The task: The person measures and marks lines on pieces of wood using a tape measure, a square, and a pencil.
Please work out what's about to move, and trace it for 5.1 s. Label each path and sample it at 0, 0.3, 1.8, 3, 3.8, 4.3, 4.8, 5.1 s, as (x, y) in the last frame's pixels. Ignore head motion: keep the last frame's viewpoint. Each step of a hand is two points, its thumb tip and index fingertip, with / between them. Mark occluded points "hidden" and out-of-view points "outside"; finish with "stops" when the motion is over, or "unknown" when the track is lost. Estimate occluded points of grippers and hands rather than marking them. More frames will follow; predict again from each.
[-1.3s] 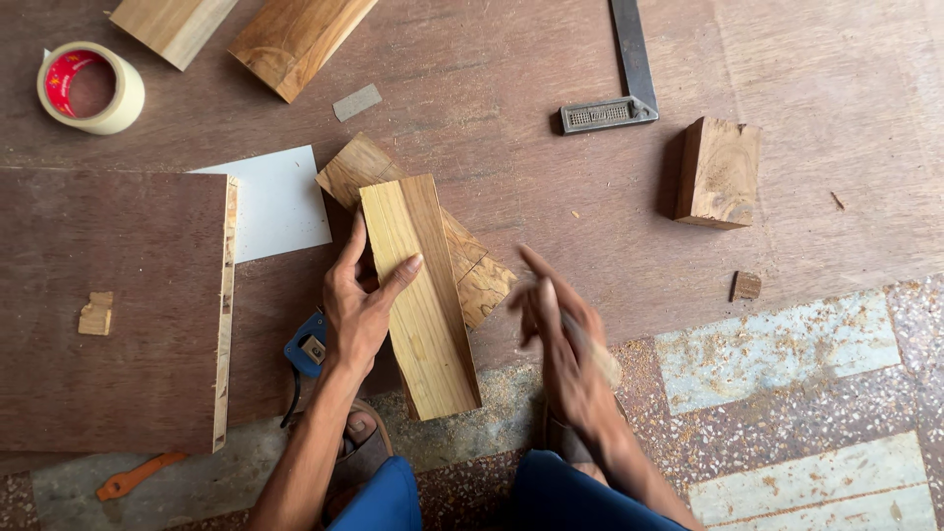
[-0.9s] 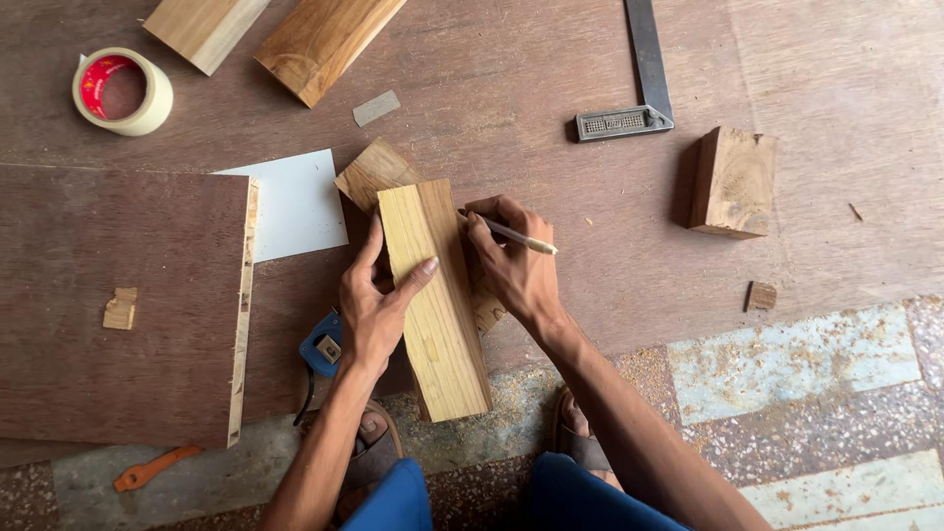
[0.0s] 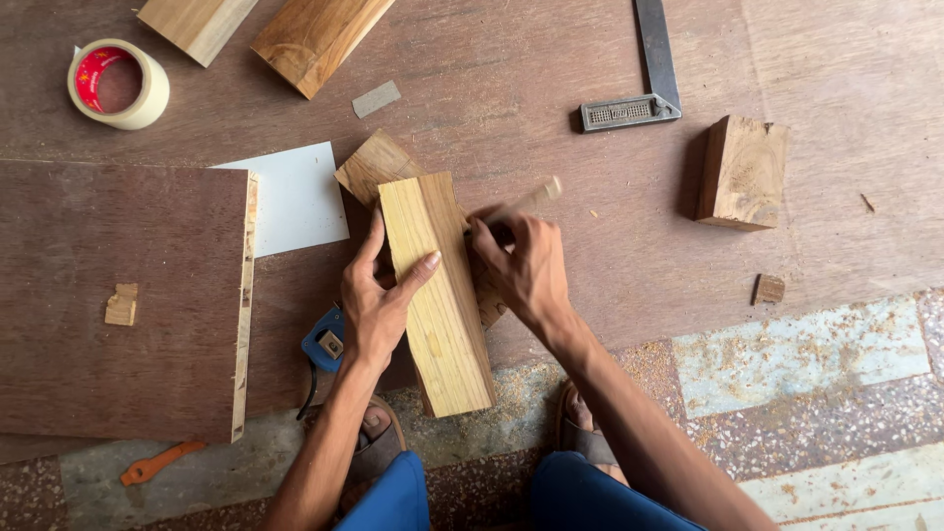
two-tone pale yellow and brown wood plank: (437, 294) (436, 294) (435, 298) (410, 299) (68, 351) (63, 300) outside outside
brown wood plank with dark grain and pencil lines: (383, 168) (383, 168) (383, 168) (383, 168) (383, 168) (383, 168) (383, 168) (457, 239)
cream-coloured pencil: (516, 205) (512, 213) (523, 311) (587, 327) (652, 294) (850, 207) (652, 353) (676, 370)
left hand: (437, 263)/(388, 210) (438, 263)/(386, 210) (437, 262)/(386, 207) (394, 261)/(356, 210) outside (16, 275)/outside (377, 260)/(440, 200) (441, 272)/(472, 202)
right hand: (480, 224)/(475, 224) (476, 209)/(472, 201) (487, 294)/(482, 278) (546, 276)/(533, 256) (633, 262)/(634, 230) (811, 204)/(806, 192) (636, 353)/(629, 349) (634, 363)/(627, 365)

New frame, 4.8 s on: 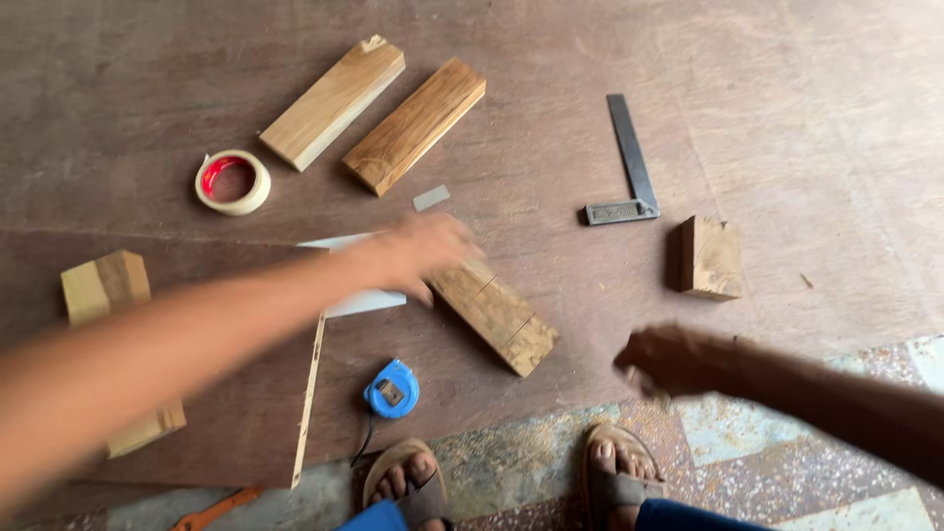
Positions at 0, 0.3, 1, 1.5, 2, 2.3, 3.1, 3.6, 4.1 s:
brown wood plank with dark grain and pencil lines: (487, 302) (490, 288) (597, 211) (589, 252) (583, 246) (588, 248) (587, 247) (561, 254) (538, 271)
cream-coloured pencil: (649, 383) (670, 386) (656, 224) (633, 263) (652, 258) (653, 254) (652, 255) (636, 257) (607, 277)
left hand: (429, 301)/(481, 255) (475, 317)/(500, 261) (441, 334)/(438, 311) (433, 367)/(436, 341) (453, 362)/(442, 340) (442, 369)/(430, 349) (444, 366)/(442, 343) (506, 330)/(487, 330) (514, 300)/(505, 298)
right hand: (636, 384)/(629, 383) (637, 382)/(631, 389) (629, 253)/(622, 225) (614, 282)/(609, 268) (624, 278)/(624, 255) (623, 276)/(626, 252) (620, 264)/(622, 251) (610, 276)/(591, 270) (583, 291)/(565, 281)

